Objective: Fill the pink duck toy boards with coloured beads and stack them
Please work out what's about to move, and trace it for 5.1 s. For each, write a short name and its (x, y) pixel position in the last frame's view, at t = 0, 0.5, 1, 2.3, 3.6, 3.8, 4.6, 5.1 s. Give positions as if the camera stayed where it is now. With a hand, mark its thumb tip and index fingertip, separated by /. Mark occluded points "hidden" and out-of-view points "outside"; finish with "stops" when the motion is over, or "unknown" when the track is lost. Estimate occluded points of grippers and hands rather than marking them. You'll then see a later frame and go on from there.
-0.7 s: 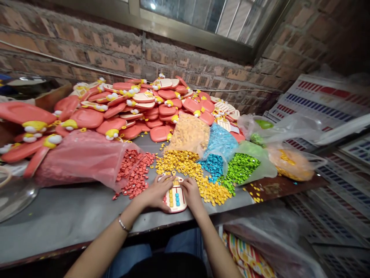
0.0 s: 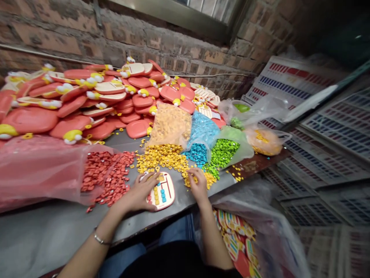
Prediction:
green bead: hidden hidden hidden hidden (169, 188) (171, 196) stops
right hand: (191, 174)/(187, 173) (216, 160)/(213, 158) (173, 169)/(173, 169) (197, 165)/(196, 164) (171, 182)/(165, 182) (177, 179)/(171, 178) (172, 172)/(166, 171) (164, 174)/(161, 177)

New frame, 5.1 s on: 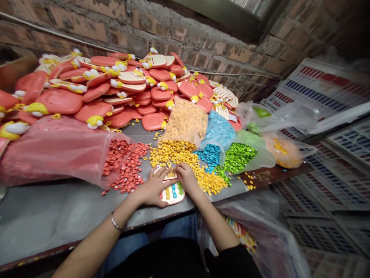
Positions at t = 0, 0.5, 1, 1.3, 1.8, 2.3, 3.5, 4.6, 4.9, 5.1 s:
left hand: (166, 204)/(179, 180) (165, 203)/(176, 178) (165, 202)/(174, 176) stops
right hand: (176, 171)/(172, 172) (181, 183)/(172, 176) (174, 182)/(173, 171) (195, 187)/(192, 179) (230, 185)/(227, 180) (230, 186)/(228, 184) (188, 180)/(184, 180) (186, 173)/(183, 176) (180, 170)/(179, 173) (178, 169)/(177, 173)

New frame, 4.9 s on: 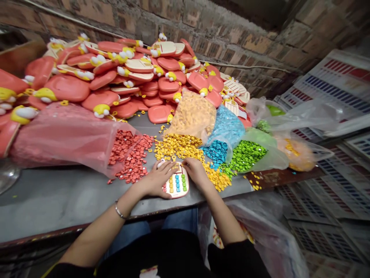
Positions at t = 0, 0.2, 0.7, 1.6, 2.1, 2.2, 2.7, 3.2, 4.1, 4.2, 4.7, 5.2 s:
pink duck toy board: (176, 181) (176, 181) (176, 181) (194, 200) hidden hidden hidden hidden hidden hidden hidden hidden
pink duck toy board: (101, 100) (101, 100) (101, 100) (101, 100) (101, 100) (101, 100) (101, 100) (102, 104) (178, 182) stops
green bead: (185, 188) (185, 188) (185, 188) (203, 214) hidden hidden hidden hidden hidden hidden hidden hidden
left hand: (171, 198)/(179, 169) (172, 197)/(179, 169) (171, 198)/(179, 171) (174, 190)/(180, 161) (176, 178)/(178, 159) (174, 176)/(177, 158) (173, 176)/(176, 165) (169, 171)/(170, 165) (176, 177)/(175, 173) (175, 177)/(173, 173) (178, 191)/(174, 164) (174, 197)/(175, 162)
right hand: (184, 165)/(183, 168) (182, 163)/(181, 167) (183, 166)/(178, 161) (206, 184)/(209, 187) unknown

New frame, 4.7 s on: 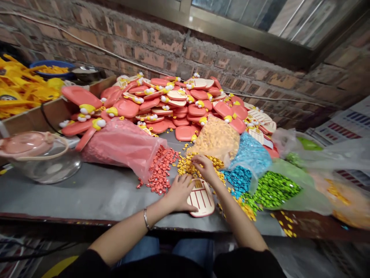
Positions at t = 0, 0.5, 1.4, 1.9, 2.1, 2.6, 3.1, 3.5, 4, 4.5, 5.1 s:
left hand: (198, 211)/(196, 182) (194, 217)/(197, 181) (192, 218)/(198, 182) stops
right hand: (192, 162)/(190, 162) (205, 184)/(202, 181) (181, 161)/(178, 161) (194, 163)/(192, 162) (207, 182)/(206, 184) (202, 192)/(201, 195) (192, 194)/(193, 196) (178, 157)/(175, 157) (208, 184)/(207, 186) (196, 193)/(196, 192) (177, 160)/(175, 159)

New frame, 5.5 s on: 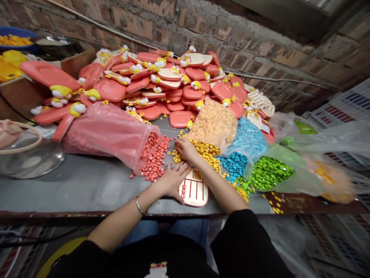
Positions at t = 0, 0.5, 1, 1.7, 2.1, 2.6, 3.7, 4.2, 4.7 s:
right hand: (176, 147)/(173, 146) (188, 150)/(184, 151) (203, 176)/(201, 180) (203, 171)/(200, 171) (206, 173)/(202, 174) (204, 175)/(201, 178) (208, 176)/(205, 176) (203, 183)/(200, 185) (193, 180)/(191, 178)

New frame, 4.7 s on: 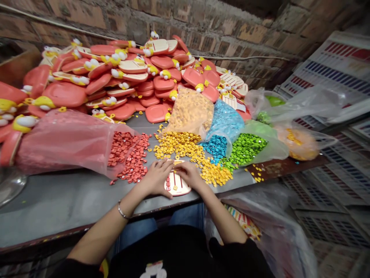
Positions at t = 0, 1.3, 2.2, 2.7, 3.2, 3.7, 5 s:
left hand: (174, 196)/(177, 165) (175, 196)/(176, 165) (175, 196)/(177, 165) (175, 196)/(177, 165) (176, 182)/(177, 164) (169, 163)/(174, 159) (176, 184)/(175, 170)
right hand: (178, 171)/(175, 170) (183, 170)/(179, 172) (189, 157)/(186, 156) (182, 170)/(181, 171) (202, 158)/(200, 157) (210, 153)/(207, 152) (186, 162)/(184, 163)

